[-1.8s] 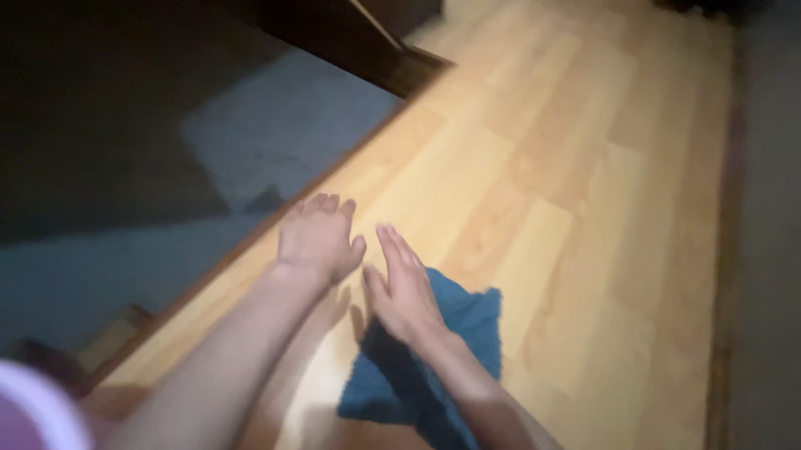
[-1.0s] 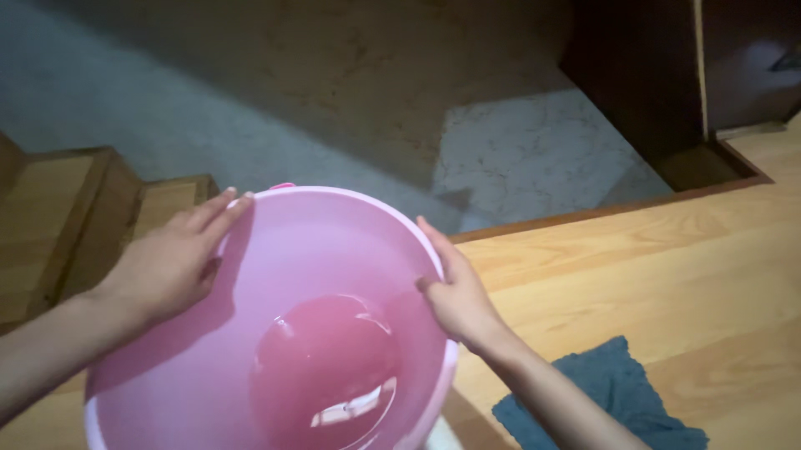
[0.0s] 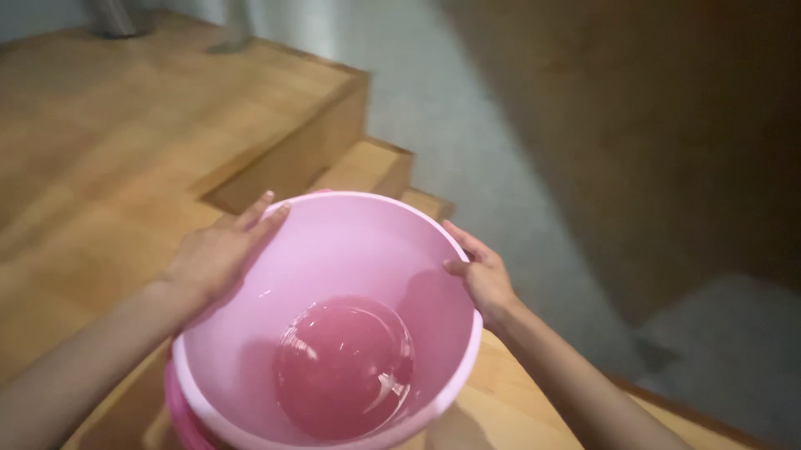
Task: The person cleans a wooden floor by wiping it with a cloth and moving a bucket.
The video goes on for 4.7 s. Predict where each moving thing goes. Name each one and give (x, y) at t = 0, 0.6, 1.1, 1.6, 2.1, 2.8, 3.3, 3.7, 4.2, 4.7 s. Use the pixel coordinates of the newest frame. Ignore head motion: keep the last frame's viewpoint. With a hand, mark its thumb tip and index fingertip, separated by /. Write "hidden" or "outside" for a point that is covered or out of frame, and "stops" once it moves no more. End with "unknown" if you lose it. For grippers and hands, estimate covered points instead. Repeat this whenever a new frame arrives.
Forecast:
pink plastic bucket: (328, 323) (86, 242) (55, 224) (34, 261) hidden hidden hidden hidden hidden hidden
left hand: (229, 261)/(286, 208) outside outside outside (398, 169)/(399, 143) outside outside outside outside outside
right hand: (448, 265)/(444, 225) (28, 355)/(27, 286) (38, 308)/(37, 270) (268, 358)/(231, 303) (729, 401)/(754, 350) outside outside outside outside outside

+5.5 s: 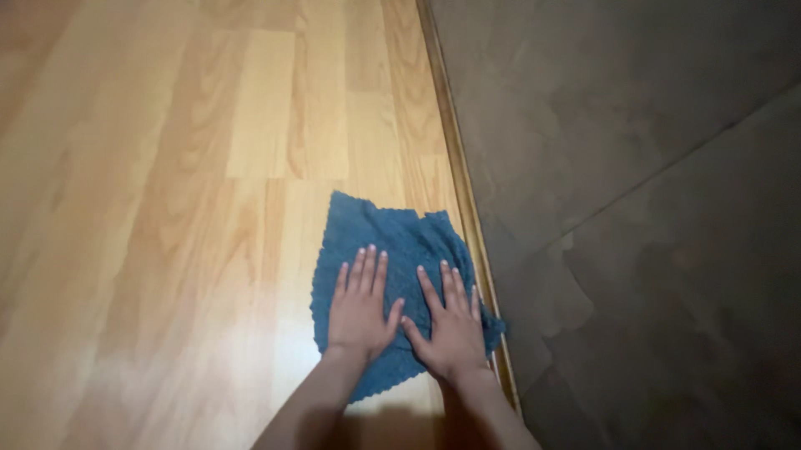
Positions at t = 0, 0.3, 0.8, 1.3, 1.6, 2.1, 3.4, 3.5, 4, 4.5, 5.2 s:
blue cleaning cloth: (398, 290) (405, 275) (395, 277) (108, 346) outside outside (193, 313) (130, 332) (41, 335) (265, 297) (415, 309)
left hand: (400, 300)/(380, 253) (401, 309)/(382, 262) (378, 311)/(359, 260) (84, 391)/(9, 341) outside outside (170, 375)/(130, 305) (113, 389)/(54, 313) (54, 375)/outside (273, 341)/(238, 277) (406, 366)/(387, 305)
right hand: (404, 319)/(422, 266) (412, 298)/(426, 251) (386, 272)/(415, 236) (95, 345)/(124, 277) outside outside (178, 317)/(210, 265) (115, 336)/(152, 276) (40, 375)/(31, 324) (276, 325)/(298, 265) (415, 330)/(442, 280)

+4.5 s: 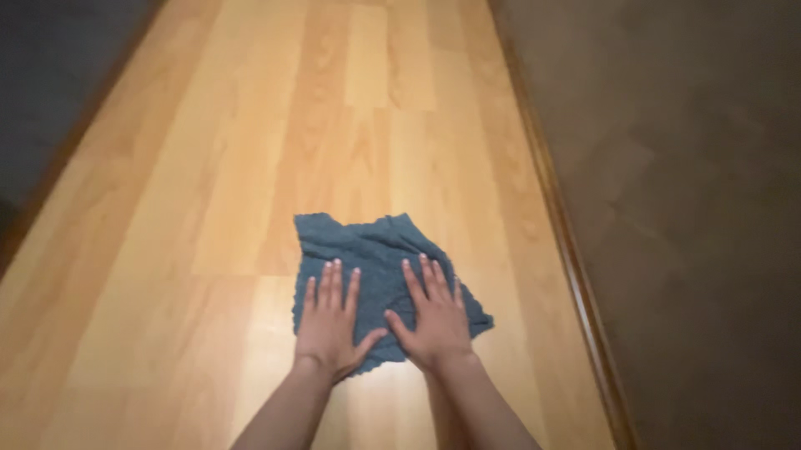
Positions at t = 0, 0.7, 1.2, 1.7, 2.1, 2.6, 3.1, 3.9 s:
blue cleaning cloth: (378, 290) (510, 313) (462, 318) (237, 359) (54, 414) outside (203, 402) (310, 277)
left hand: (385, 332)/(352, 271) (505, 366)/(483, 307) (440, 371)/(423, 304) (204, 418)/(155, 347) outside outside (213, 420)/(164, 366) (307, 292)/(283, 246)
right hand: (389, 317)/(409, 262) (507, 333)/(535, 286) (448, 338)/(477, 291) (221, 378)/(245, 308) outside/(42, 367) outside/(14, 429) (229, 426)/(223, 372) (319, 286)/(321, 252)

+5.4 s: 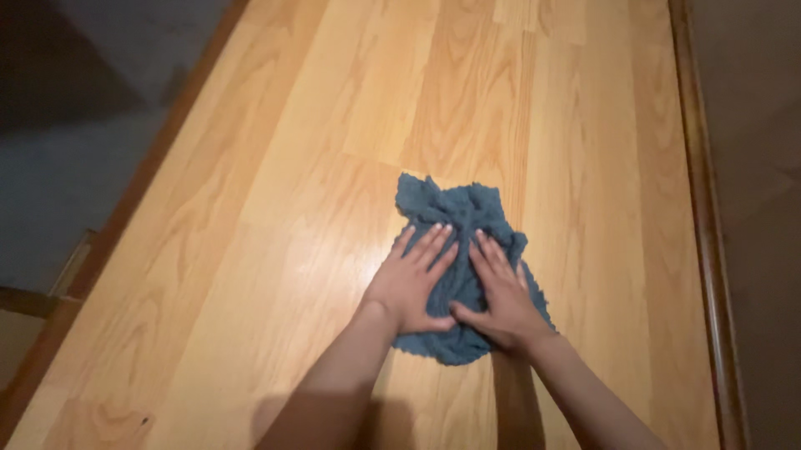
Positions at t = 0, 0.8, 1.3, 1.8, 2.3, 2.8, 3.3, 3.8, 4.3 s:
blue cleaning cloth: (463, 269) (469, 183) (487, 231) (490, 280) (491, 283) (587, 277) (534, 280) (526, 287) (526, 282)
left hand: (451, 323)/(452, 241) (462, 205)/(458, 156) (475, 287)/(470, 214) (475, 349)/(471, 265) (482, 337)/(473, 267) (426, 302)/(415, 238) (403, 309)/(390, 223) (400, 312)/(390, 224) (404, 317)/(396, 229)
right hand: (453, 313)/(470, 245) (469, 195)/(479, 157) (481, 265)/(502, 211) (481, 331)/(498, 262) (484, 323)/(493, 263) (661, 253)/(640, 231) (495, 320)/(487, 306) (491, 312)/(486, 301) (479, 298)/(473, 290)

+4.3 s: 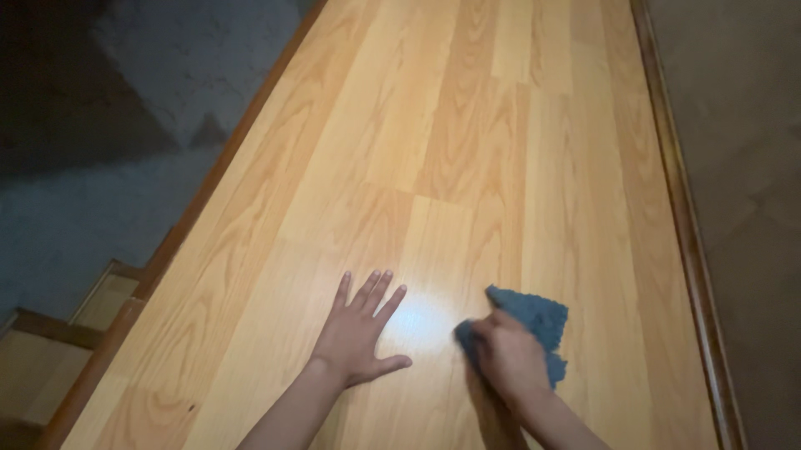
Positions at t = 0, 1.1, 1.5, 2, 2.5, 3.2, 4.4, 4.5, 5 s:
blue cleaning cloth: (517, 331) (526, 308) (506, 305) (512, 258) (473, 314) (227, 272) (631, 377) (642, 378) (433, 333)
left hand: (410, 366)/(401, 287) (483, 315)/(475, 302) (525, 315)/(503, 275) (407, 249)/(433, 238) (467, 320)/(464, 271) (217, 299)/(167, 255) (616, 423)/(610, 351) (618, 422)/(615, 350) (412, 364)/(399, 297)
right hand: (476, 347)/(471, 339) (553, 280)/(546, 277) (541, 308)/(528, 275) (597, 281)/(571, 269) (491, 308)/(512, 267) (244, 265)/(256, 211) (650, 395)/(696, 373) (646, 395)/(699, 378) (432, 329)/(468, 288)

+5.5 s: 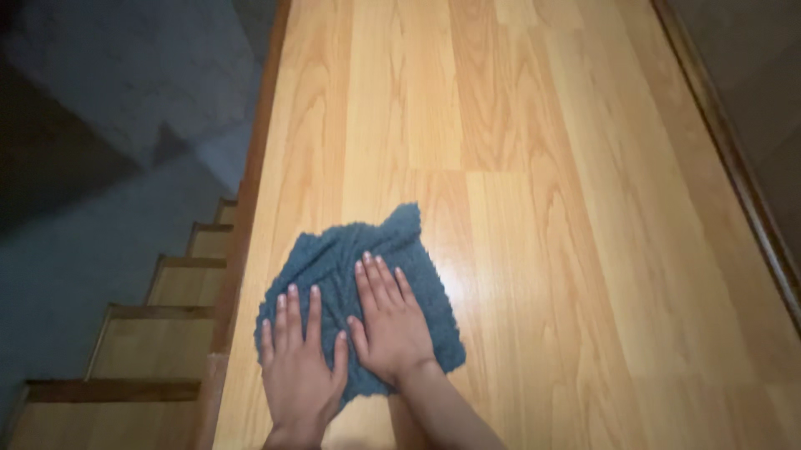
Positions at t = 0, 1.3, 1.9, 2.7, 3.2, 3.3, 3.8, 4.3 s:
blue cleaning cloth: (357, 306) (315, 314) (329, 361) (264, 348) (264, 345) (264, 352) (296, 394) (304, 345)
left hand: (341, 334)/(310, 289) (304, 336)/(269, 289) (324, 397)/(282, 349) (226, 367)/(187, 320) (245, 374)/(209, 329) (255, 385)/(219, 338) (299, 421)/(265, 370) (295, 354)/(266, 302)
right hand: (352, 322)/(363, 266) (325, 336)/(337, 283) (340, 379)/(345, 322) (242, 364)/(229, 309) (259, 371)/(246, 319) (269, 378)/(255, 328) (312, 413)/(295, 364) (309, 347)/(291, 296)

